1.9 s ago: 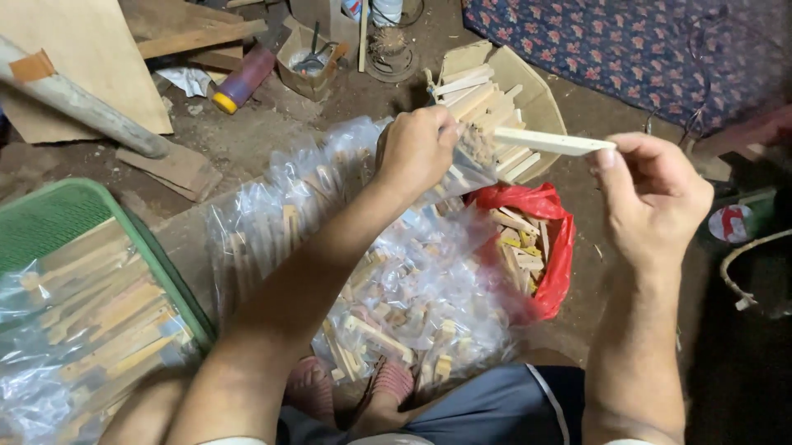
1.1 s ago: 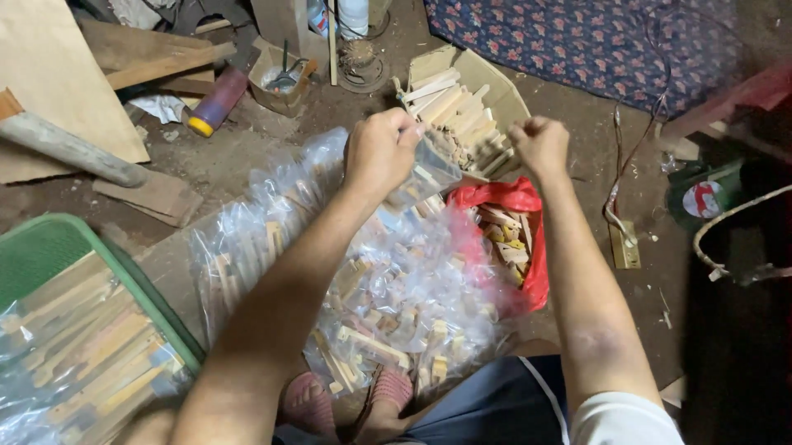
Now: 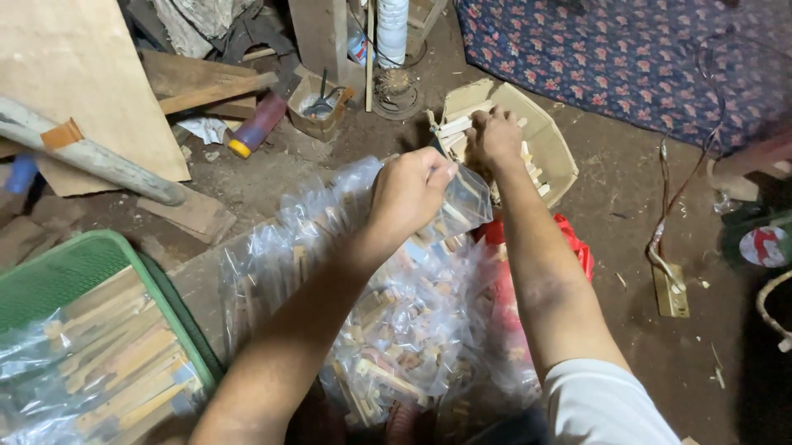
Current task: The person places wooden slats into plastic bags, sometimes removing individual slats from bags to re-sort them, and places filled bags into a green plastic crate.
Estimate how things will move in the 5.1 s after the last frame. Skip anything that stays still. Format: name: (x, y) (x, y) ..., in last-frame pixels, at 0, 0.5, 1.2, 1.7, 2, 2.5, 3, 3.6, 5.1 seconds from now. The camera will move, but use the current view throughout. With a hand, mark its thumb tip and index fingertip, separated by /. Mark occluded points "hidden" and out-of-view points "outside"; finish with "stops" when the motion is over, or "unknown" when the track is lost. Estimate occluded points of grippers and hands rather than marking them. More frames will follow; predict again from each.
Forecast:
clear plastic bag of wooden slats with a yellow piece: (455, 204) (440, 229) (454, 376) (441, 337) (466, 358) outside outside outside outside
pale wooden slat: (460, 125) (515, 192) outside hidden hidden hidden hidden hidden hidden
left hand: (446, 176)/(450, 176) (450, 167)/(445, 175) (471, 250)/(477, 250) (446, 235)/(447, 240) (468, 277)/(483, 273) (297, 435)/(299, 397) outside outside (337, 394)/(341, 381)
right hand: (467, 135)/(475, 123) (577, 169)/(571, 161) (493, 286)/(487, 263) (500, 283)/(534, 247) (407, 281)/(425, 249) (331, 348)/(338, 337) (273, 424)/(277, 394) (106, 408)/(117, 400) (409, 312)/(421, 285)

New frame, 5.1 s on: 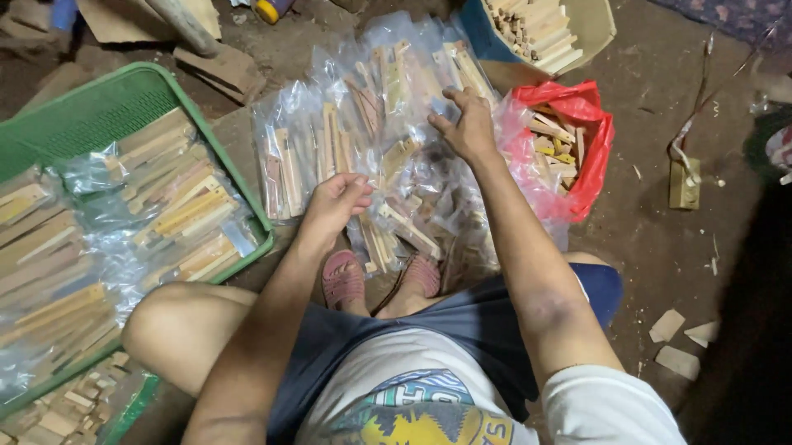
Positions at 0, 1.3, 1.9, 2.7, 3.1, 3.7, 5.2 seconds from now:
clear plastic bag of wooden slats with pink and blue pieces: hidden (421, 212) (434, 212) (448, 124) (446, 113) (465, 104) (518, 87)
left hand: (361, 180)/(364, 178) (417, 191)/(409, 205) (422, 203)/(422, 202) (426, 79)/(417, 85) (432, 73)/(426, 82) (445, 71)/(441, 75) (504, 63)/(500, 71)
right hand: (430, 122)/(444, 94) (415, 224)/(429, 202) (441, 237)/(437, 206) (474, 105)/(529, 13) (418, 139)/(437, 123) (457, 130)/(463, 116) (727, 81)/(750, 61)

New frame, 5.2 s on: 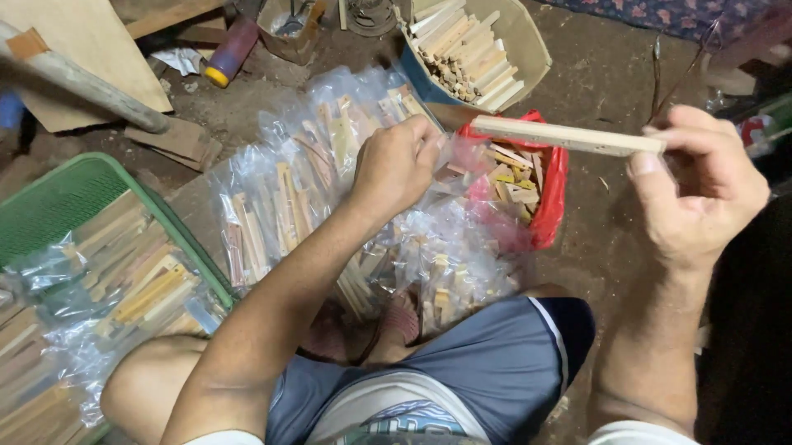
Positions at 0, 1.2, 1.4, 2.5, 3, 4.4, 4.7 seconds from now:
clear plastic bag of wooden slats with pink and blue pieces: (448, 167) (475, 183) (475, 180) (430, 184) (425, 143) (417, 165) (429, 128)
left hand: (430, 146)/(428, 154) (460, 156)/(460, 162) (462, 154)/(462, 160) (426, 144)/(426, 146) (411, 121)/(414, 125) (416, 118)/(417, 119) (418, 94)/(421, 99)
right hand: (639, 155)/(655, 136) (505, 209)/(516, 210) (519, 206)/(522, 211) (428, 181)/(418, 170) (475, 74)/(480, 56) (418, 151)/(407, 139) (498, 79)/(496, 82)

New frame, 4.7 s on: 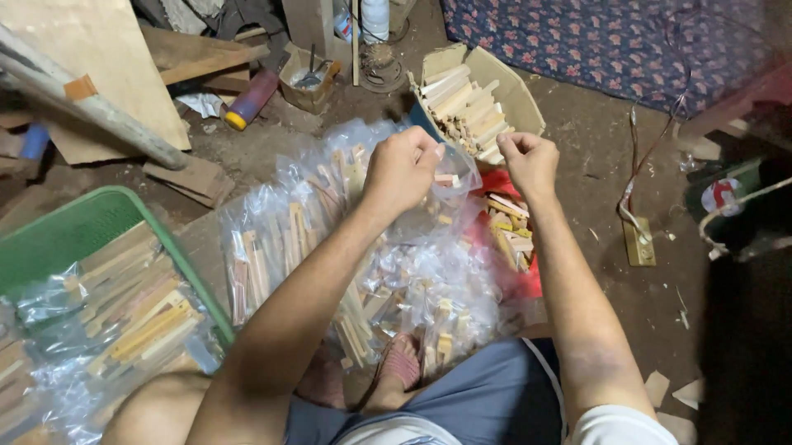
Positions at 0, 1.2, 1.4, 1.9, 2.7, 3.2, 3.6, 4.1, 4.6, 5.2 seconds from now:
clear plastic bag of wooden slats with pink and blue pieces: (445, 183) (422, 168) (423, 179) (439, 164) (338, 204) (355, 214) (329, 208) (340, 234) (333, 245) (192, 314)
left hand: (436, 153)/(438, 157) (421, 122)/(419, 133) (420, 125)/(417, 134) (449, 105)/(451, 115) (317, 227)/(294, 184) (312, 209)/(312, 203) (322, 216)/(293, 198) (285, 197)/(292, 184) (272, 215)/(275, 212) (89, 329)/(108, 311)
right hand: (502, 139)/(501, 142) (477, 148)/(484, 130) (425, 153)/(433, 152) (415, 210)/(425, 154) (366, 275)/(368, 246) (394, 255)/(393, 238) (394, 245)/(399, 232) (386, 262)/(373, 244) (397, 263)/(392, 247) (282, 307)/(269, 287)

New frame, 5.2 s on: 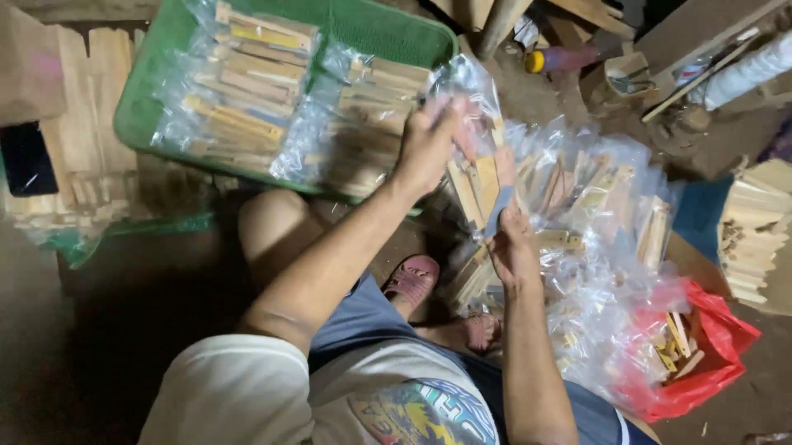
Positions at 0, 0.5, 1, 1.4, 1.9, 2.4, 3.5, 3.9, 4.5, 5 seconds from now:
clear plastic bag of wooden slats with pink and blue pieces: (476, 161) (368, 97) (369, 116) (376, 117) stops
clear plastic bag partly filled with wooden slats: hidden hidden hidden hidden (562, 343) (530, 369) (676, 354) (659, 342) (675, 352) (696, 367)
left hand: (455, 107)/(468, 108) (312, 69)/(310, 74) (341, 108)/(336, 101) (455, 128)/(457, 148) (530, 278)/(528, 266) (519, 363)/(505, 345) (650, 331)/(655, 327) (636, 328)/(633, 320) (663, 331)/(647, 328) (672, 359)/(659, 346)
right hand: (504, 216)/(498, 196) (415, 106)/(423, 101) (403, 133)/(410, 130) (439, 171)/(461, 139) (604, 338)/(601, 336) (547, 377)/(564, 379) (699, 369)/(704, 369) (682, 353)/(682, 351) (673, 362)/(701, 347) (730, 374)/(737, 371)

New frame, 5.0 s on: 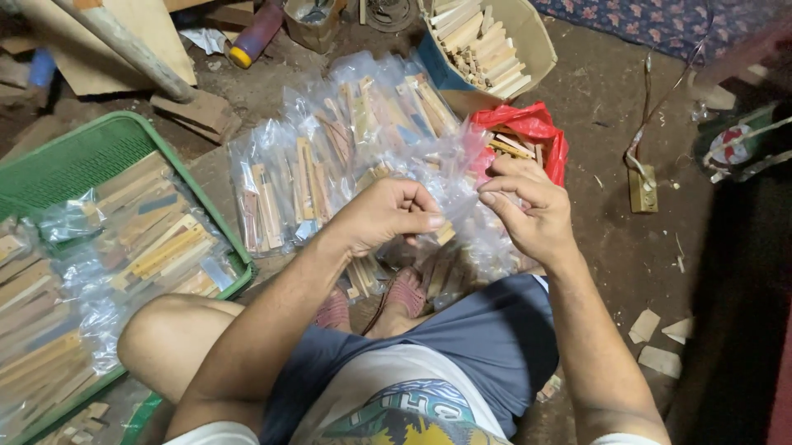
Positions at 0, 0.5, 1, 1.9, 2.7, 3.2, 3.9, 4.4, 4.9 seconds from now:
clear plastic bag partly filled with wooden slats: (452, 216) (461, 219) (451, 221) (461, 197) (473, 134) (479, 145) (467, 159) (472, 146) (479, 144)
long tan wooden slat: hidden hidden hidden hidden (539, 166) (571, 136) (489, 120) hidden hidden
left hand: (442, 221)/(437, 214) (458, 213)/(453, 212) (437, 216)/(436, 221) (442, 169)/(432, 178) (461, 110)/(461, 113) (474, 109)/(465, 125) (473, 120)/(472, 127) stops
right hand: (481, 194)/(481, 188) (483, 188)/(487, 190) (477, 213)/(485, 206) (512, 153)/(510, 148) (539, 185)/(545, 188) (594, 152)/(599, 137) (471, 141)/(478, 149) (543, 159)/(543, 156) (531, 180)/(538, 177)

